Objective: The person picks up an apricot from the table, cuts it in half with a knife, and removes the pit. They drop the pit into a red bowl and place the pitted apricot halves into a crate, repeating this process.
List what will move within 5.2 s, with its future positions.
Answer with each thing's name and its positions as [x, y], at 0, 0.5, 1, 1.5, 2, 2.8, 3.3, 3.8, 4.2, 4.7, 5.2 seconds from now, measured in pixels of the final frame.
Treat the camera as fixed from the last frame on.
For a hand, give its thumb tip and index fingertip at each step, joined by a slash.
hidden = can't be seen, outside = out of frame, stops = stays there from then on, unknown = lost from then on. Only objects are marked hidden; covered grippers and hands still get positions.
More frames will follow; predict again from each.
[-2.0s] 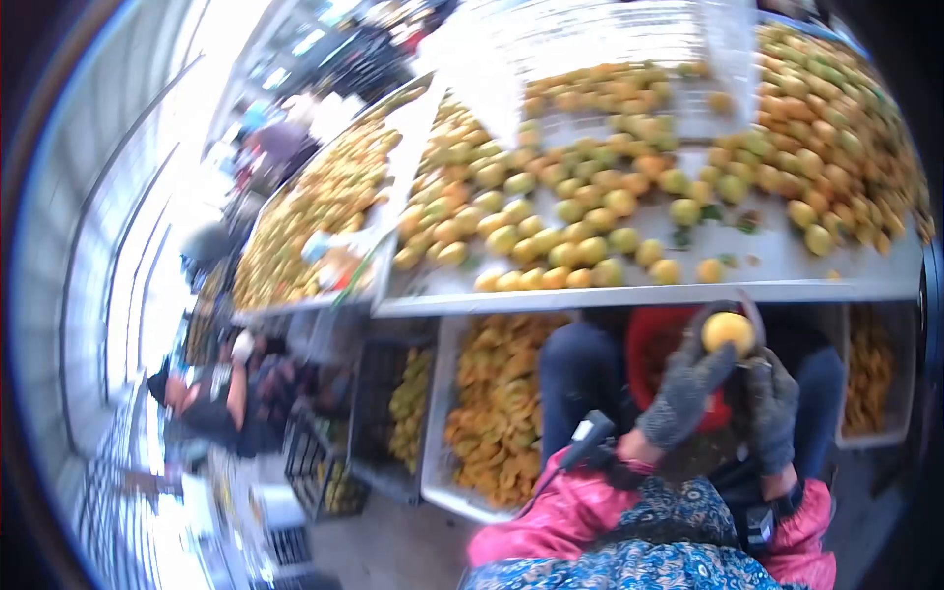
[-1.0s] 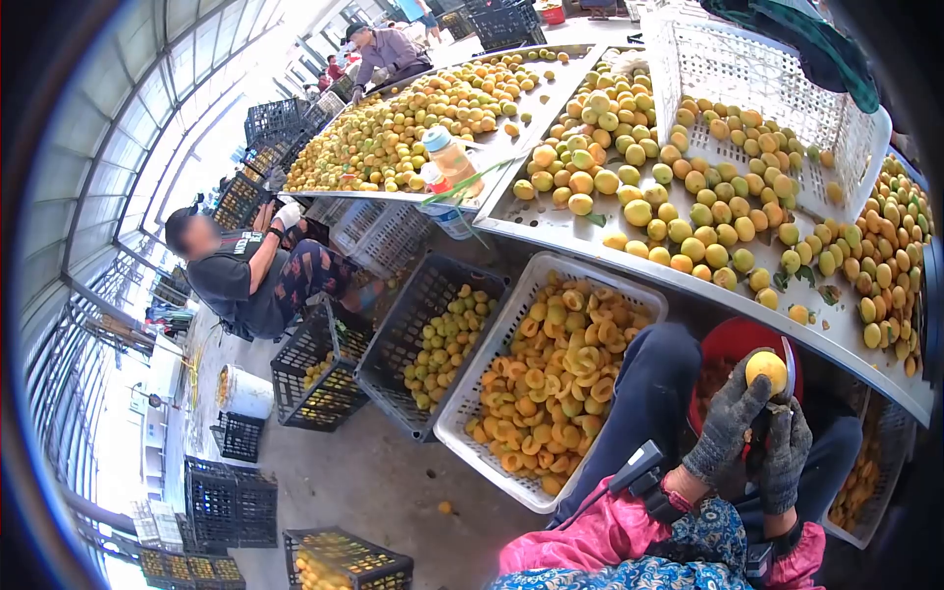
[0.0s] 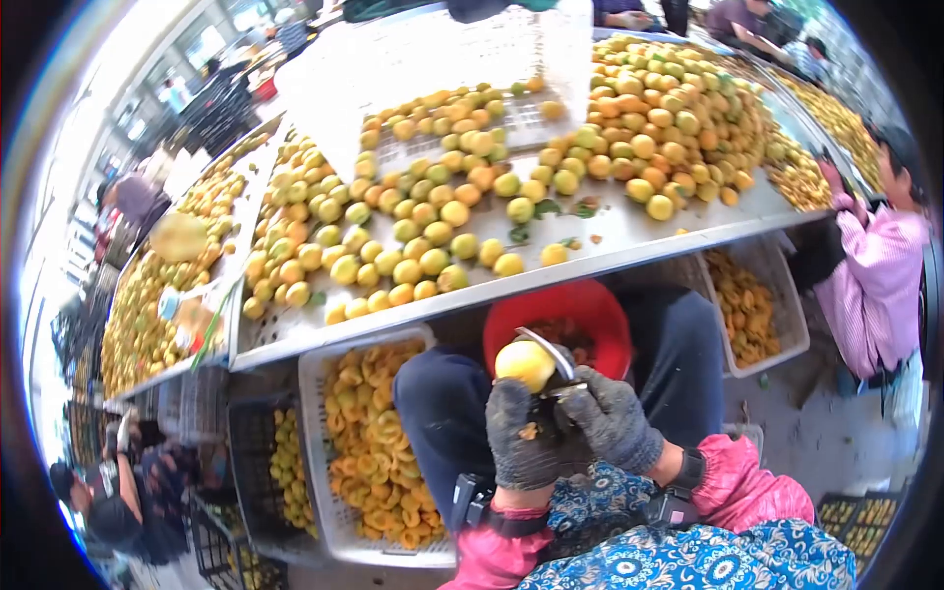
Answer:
curved knife with red handle: [565, 372] [617, 366] [634, 371] [621, 387] [616, 373] [600, 376] [593, 357] [610, 368] [593, 364] [580, 341] [620, 309]
yellow apricot: [524, 366] [594, 365] [615, 377] [594, 380] [600, 355] [583, 363] [572, 348] [589, 371] [577, 368] [567, 346] [573, 347]
left hand: [503, 385]/[540, 357] [593, 380]/[589, 343] [629, 400]/[616, 359] [597, 402]/[606, 357] [615, 362]/[594, 344] [601, 374]/[585, 351] [582, 348]/[573, 344] [593, 393]/[581, 343] [549, 347]/[576, 361] [536, 333]/[563, 351] [569, 340]/[571, 334]
right hand: [565, 397]/[554, 364] [622, 386]/[601, 353] [643, 390]/[630, 383] [623, 403]/[616, 380] [613, 392]/[613, 332] [604, 393]/[589, 340] [587, 375]/[579, 328] [604, 390]/[592, 346] [580, 377]/[582, 348] [566, 349]/[567, 331] [609, 302]/[589, 330]

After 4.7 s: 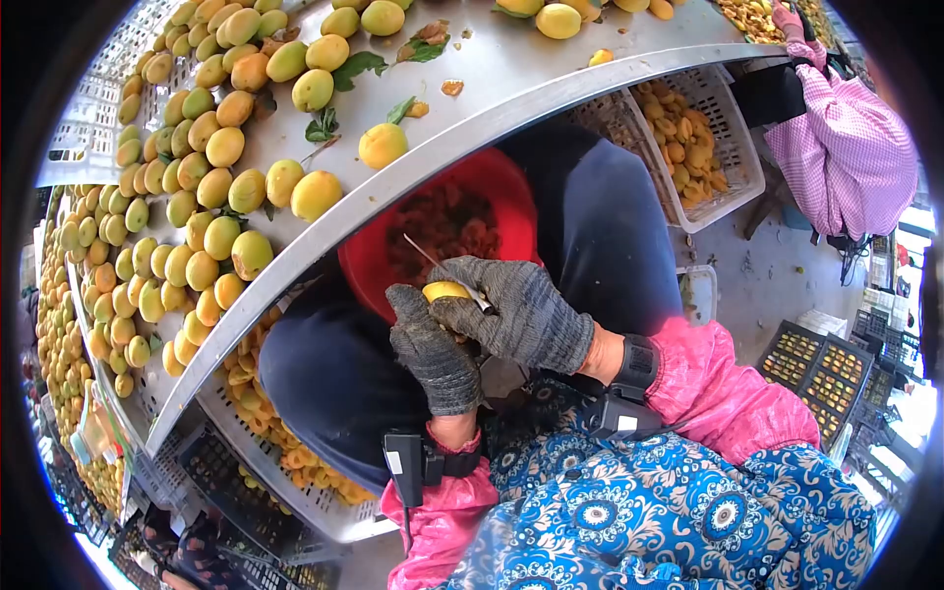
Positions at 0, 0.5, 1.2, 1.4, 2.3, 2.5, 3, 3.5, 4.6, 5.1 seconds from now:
curved knife with red handle: [465, 291] [523, 229] [550, 257] [548, 266] [508, 364] [515, 374] [249, 573] [490, 434] [548, 380] [566, 162]
yellow apricot: [447, 298] [456, 317] [458, 361] [459, 376] [482, 401] [486, 406] [477, 425] [473, 428] hidden [503, 349]
yellow apricot half: hidden [482, 262] [498, 295] [497, 299] [472, 366] [471, 375] [216, 564] hidden hidden hidden
brown apricot pit: hidden [460, 316] [460, 363] [462, 378] hidden hidden hidden [474, 433] hidden [501, 349]
left hand: [393, 293]/[444, 297] [443, 322]/[447, 283] [385, 346]/[464, 324] [385, 360]/[465, 342] [479, 374]/[485, 360] [499, 385]/[486, 363] [434, 415]/[470, 378] [399, 387]/[463, 386] [493, 324]/[512, 299] [515, 331]/[507, 294]
right hand: [445, 317]/[439, 275] [499, 223]/[474, 279] [526, 260]/[488, 306] [527, 258]/[493, 312] [476, 400]/[465, 338] [474, 405]/[457, 344] outside/[195, 518] [365, 458]/[347, 417] [489, 427]/[467, 399] [529, 161]/[512, 209]

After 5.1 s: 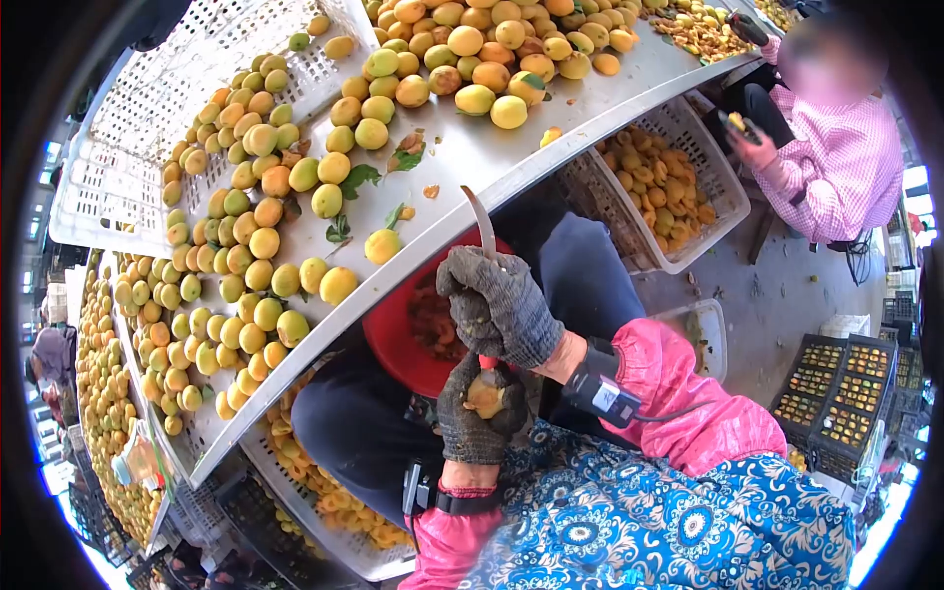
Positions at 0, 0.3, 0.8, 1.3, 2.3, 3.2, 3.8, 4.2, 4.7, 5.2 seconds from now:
curved knife with red handle: [488, 254] [481, 254] [468, 254] [489, 272] [519, 257] [475, 390] [467, 370] [478, 340] [506, 295] [461, 392]
yellow apricot: [484, 395] [486, 393] [484, 394] [489, 399] [487, 383] hidden hidden [491, 385] [444, 405] [439, 427]
brown apricot pit: [482, 395] [486, 393] [484, 394] [489, 401] hidden hidden hidden hidden [456, 313] hidden
left hand: [491, 381]/[486, 353] [474, 361]/[489, 340] [502, 375]/[491, 356] [439, 371]/[475, 355] [448, 349]/[485, 343] [439, 354]/[478, 351] [441, 365]/[462, 352] [462, 356]/[472, 336] [398, 387]/[429, 341] [410, 427]/[400, 372]
right hand: [460, 259]/[455, 293] [454, 250]/[452, 282] [442, 253]/[436, 282] [454, 287]/[440, 300] [465, 291]/[457, 307] [494, 403]/[471, 381] [477, 397]/[461, 357] [481, 356]/[472, 338] [477, 317]/[469, 306] [448, 428]/[450, 405]

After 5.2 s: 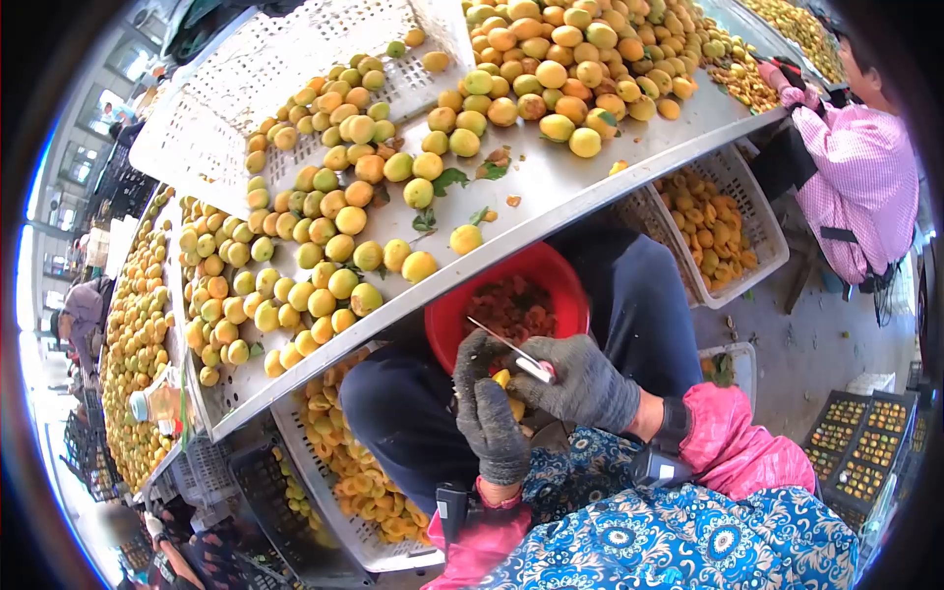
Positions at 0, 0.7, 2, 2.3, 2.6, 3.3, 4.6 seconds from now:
curved knife with red handle: [531, 361] [496, 370] [584, 195] [580, 194] [573, 217] [564, 222] [483, 432]
yellow apricot: [506, 389] [314, 460] hidden hidden hidden hidden hidden
orange apricot: hidden hidden hidden hidden [426, 188] [387, 198] [435, 450]
left hand: [483, 382]/[478, 337] [288, 450]/[301, 426] [348, 97]/[341, 88] [394, 134]/[389, 113] [422, 184]/[419, 143] [413, 207]/[394, 180] [447, 459]/[428, 426]
right hand: [514, 391]/[518, 373] [490, 401]/[495, 389] [553, 207]/[550, 227] [548, 208]/[548, 225] [546, 235]/[543, 247] [552, 240]/[543, 246] [496, 464]/[485, 439]

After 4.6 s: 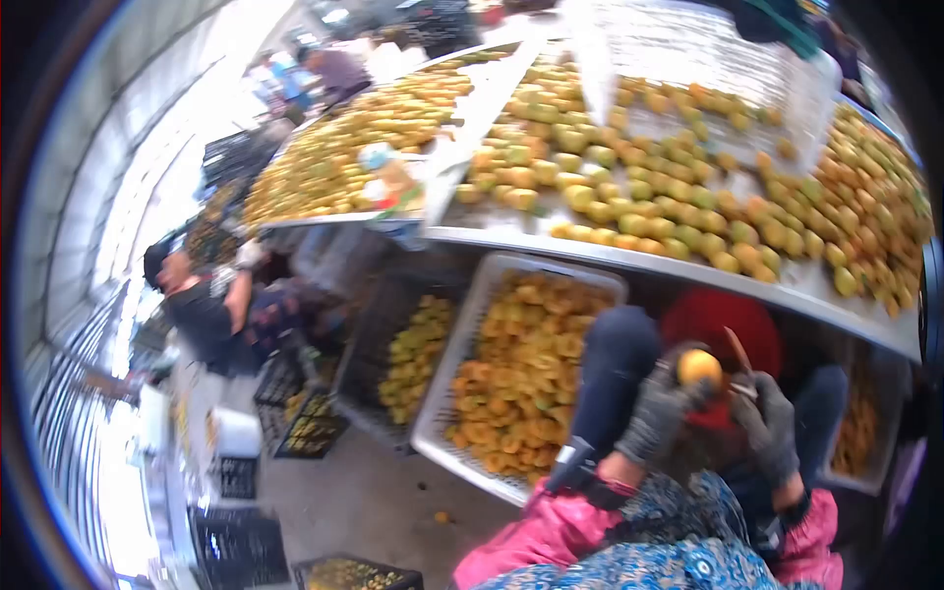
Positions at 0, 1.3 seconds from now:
orange apricot: [699, 369] [750, 385]
left hand: [709, 379]/[704, 351] [758, 403]/[756, 367]
right hand: [738, 405]/[740, 385] [764, 413]/[757, 417]

